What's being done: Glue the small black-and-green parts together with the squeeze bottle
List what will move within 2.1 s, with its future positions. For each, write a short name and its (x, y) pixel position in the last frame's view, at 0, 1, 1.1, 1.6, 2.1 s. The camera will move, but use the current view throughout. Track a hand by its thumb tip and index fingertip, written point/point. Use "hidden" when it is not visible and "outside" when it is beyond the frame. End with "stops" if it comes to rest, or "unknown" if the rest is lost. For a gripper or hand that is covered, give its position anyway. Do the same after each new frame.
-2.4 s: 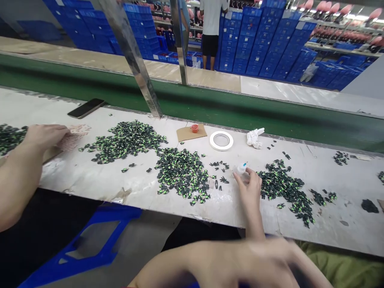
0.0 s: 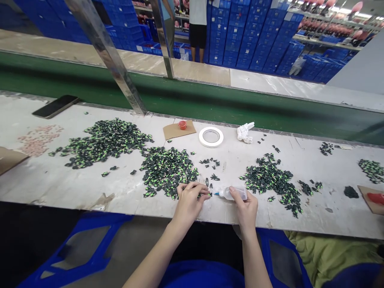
clear squeeze bottle with blue tip: (234, 193) (238, 171) stops
left hand: (206, 194)/(208, 194) (204, 197)/(208, 194) (205, 196)/(208, 195) (195, 190)/(201, 191) (198, 190)/(205, 188)
right hand: (231, 188)/(231, 196) (229, 174)/(243, 171) (228, 173)/(241, 168) (211, 184)/(211, 185) (208, 193)/(205, 190)

